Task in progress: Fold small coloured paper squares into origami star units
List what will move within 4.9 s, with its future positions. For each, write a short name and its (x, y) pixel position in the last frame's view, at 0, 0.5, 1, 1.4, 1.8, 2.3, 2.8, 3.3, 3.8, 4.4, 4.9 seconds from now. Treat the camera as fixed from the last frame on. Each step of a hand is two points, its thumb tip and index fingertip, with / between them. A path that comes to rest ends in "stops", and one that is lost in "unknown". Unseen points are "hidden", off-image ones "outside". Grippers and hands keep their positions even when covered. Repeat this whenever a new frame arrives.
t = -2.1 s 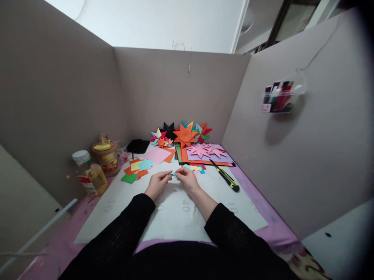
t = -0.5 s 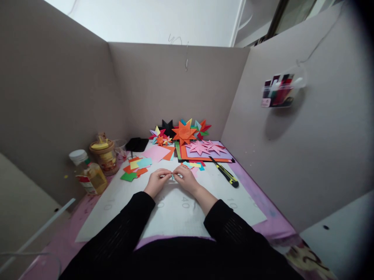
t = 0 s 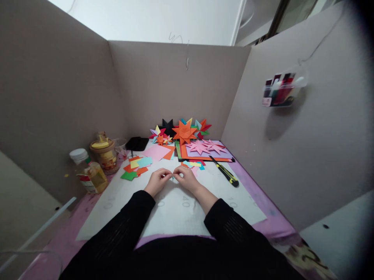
left hand: (172, 174)/(172, 176) (169, 172)/(170, 173) (168, 170)/(169, 174) (172, 173)/(171, 174) (171, 174)/(170, 174) (171, 173)/(171, 173) (172, 175)/(171, 168) (169, 175)/(173, 173) stops
right hand: (175, 175)/(173, 176) (177, 170)/(176, 170) (172, 173)/(171, 171) (175, 172)/(173, 172) (177, 170)/(176, 169) (176, 170)/(176, 168) (174, 171)/(174, 171) (175, 172)/(173, 172) (175, 171)/(175, 170) (177, 170)/(178, 165) (175, 171)/(177, 164)

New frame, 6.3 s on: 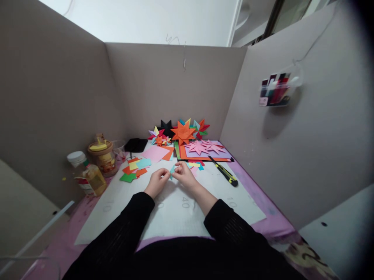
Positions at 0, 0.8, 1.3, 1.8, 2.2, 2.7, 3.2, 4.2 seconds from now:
light blue folded paper unit: (172, 170) (169, 177) (169, 180) (168, 179) (170, 176) (167, 176) (167, 181) (167, 164)
left hand: (170, 173)/(169, 177) (167, 174)/(168, 176) (168, 175)/(168, 167) (166, 172)/(163, 164) (164, 168)/(161, 163) (166, 171)/(163, 177) (168, 175)/(167, 181) (143, 170)/(149, 165)
right hand: (173, 174)/(176, 166) (171, 177)/(171, 176) (170, 179)/(172, 181) (171, 177)/(172, 179) (173, 175)/(174, 177) (167, 180)/(171, 183) (169, 176)/(172, 178) (172, 163)/(172, 160)

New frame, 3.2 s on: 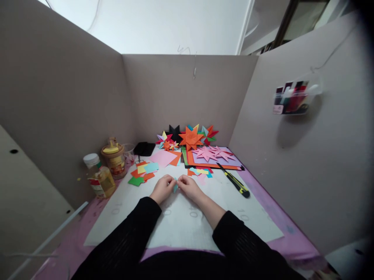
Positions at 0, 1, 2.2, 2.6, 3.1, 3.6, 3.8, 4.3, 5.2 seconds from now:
light blue folded paper unit: (175, 187) (175, 169) stops
light blue paper square: hidden hidden (185, 173) (174, 183) (174, 180) (177, 180) (177, 181) (177, 182) (178, 177)
left hand: (176, 181)/(175, 187) (151, 174)/(157, 169) unknown
right hand: (177, 182)/(180, 184) (180, 169)/(180, 165) (192, 175)/(188, 169) (183, 185)/(175, 181) (181, 179)/(181, 180) (183, 181)/(182, 182) (182, 181)/(183, 182) (182, 182)/(184, 182) (183, 177)/(187, 176)

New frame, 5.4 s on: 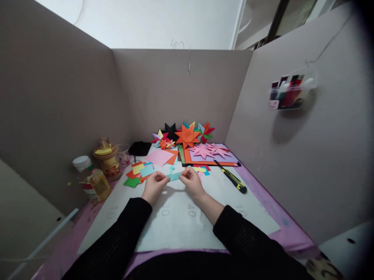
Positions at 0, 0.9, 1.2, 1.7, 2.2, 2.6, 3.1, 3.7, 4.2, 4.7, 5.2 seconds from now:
light blue paper square: (175, 177) (176, 178) (177, 181) (176, 175) (170, 180) (169, 181) (171, 182) (171, 180) stops
left hand: (170, 178)/(165, 179) (171, 180)/(170, 180) (172, 185)/(173, 188) (172, 183)/(171, 186) (174, 185)/(174, 182) (174, 184)/(170, 174) (167, 176)/(163, 169) (166, 176)/(162, 169) (169, 178)/(165, 170) (174, 182)/(173, 187) (170, 183)/(170, 186)
right hand: (180, 176)/(185, 176) (181, 176)/(185, 176) (182, 175)/(184, 173) (175, 182)/(178, 185) (175, 187)/(176, 190) (176, 190)/(175, 192) (177, 183)/(177, 185) (176, 179)/(176, 183) (176, 182)/(175, 182) (176, 178)/(178, 181) (179, 180)/(176, 175)

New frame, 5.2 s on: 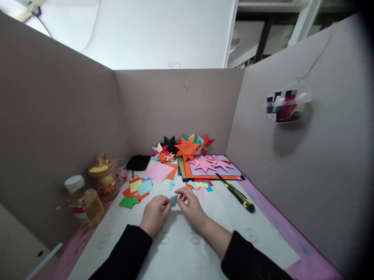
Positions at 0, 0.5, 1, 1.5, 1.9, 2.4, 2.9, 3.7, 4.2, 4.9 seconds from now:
light blue paper square: (174, 201) (174, 200) (172, 197) (173, 198) (170, 197) (179, 205) stops
left hand: (170, 203)/(170, 207) (170, 202)/(171, 204) (168, 196)/(168, 193) (171, 201)/(170, 197) (169, 201)/(167, 194) (170, 212)/(180, 211) (174, 219)/(182, 219) (174, 221)/(183, 221) (175, 221)/(183, 218) (177, 221)/(184, 219)
right hand: (179, 200)/(176, 193) (180, 202)/(177, 203) (180, 198)/(175, 199) (184, 201)/(177, 202) (178, 205)/(174, 207) (186, 210)/(182, 213) (186, 209)/(184, 212) (183, 205)/(183, 207) stops

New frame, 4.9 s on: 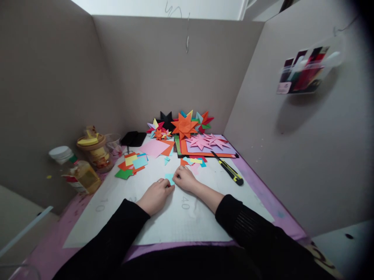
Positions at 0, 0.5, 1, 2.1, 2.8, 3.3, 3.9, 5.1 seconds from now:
left hand: (169, 191)/(175, 190) (168, 194)/(177, 190) (167, 193)/(175, 190) (167, 188)/(172, 189) (169, 190)/(176, 188) (169, 190)/(176, 188) (171, 190)/(176, 188) (166, 185)/(172, 180)

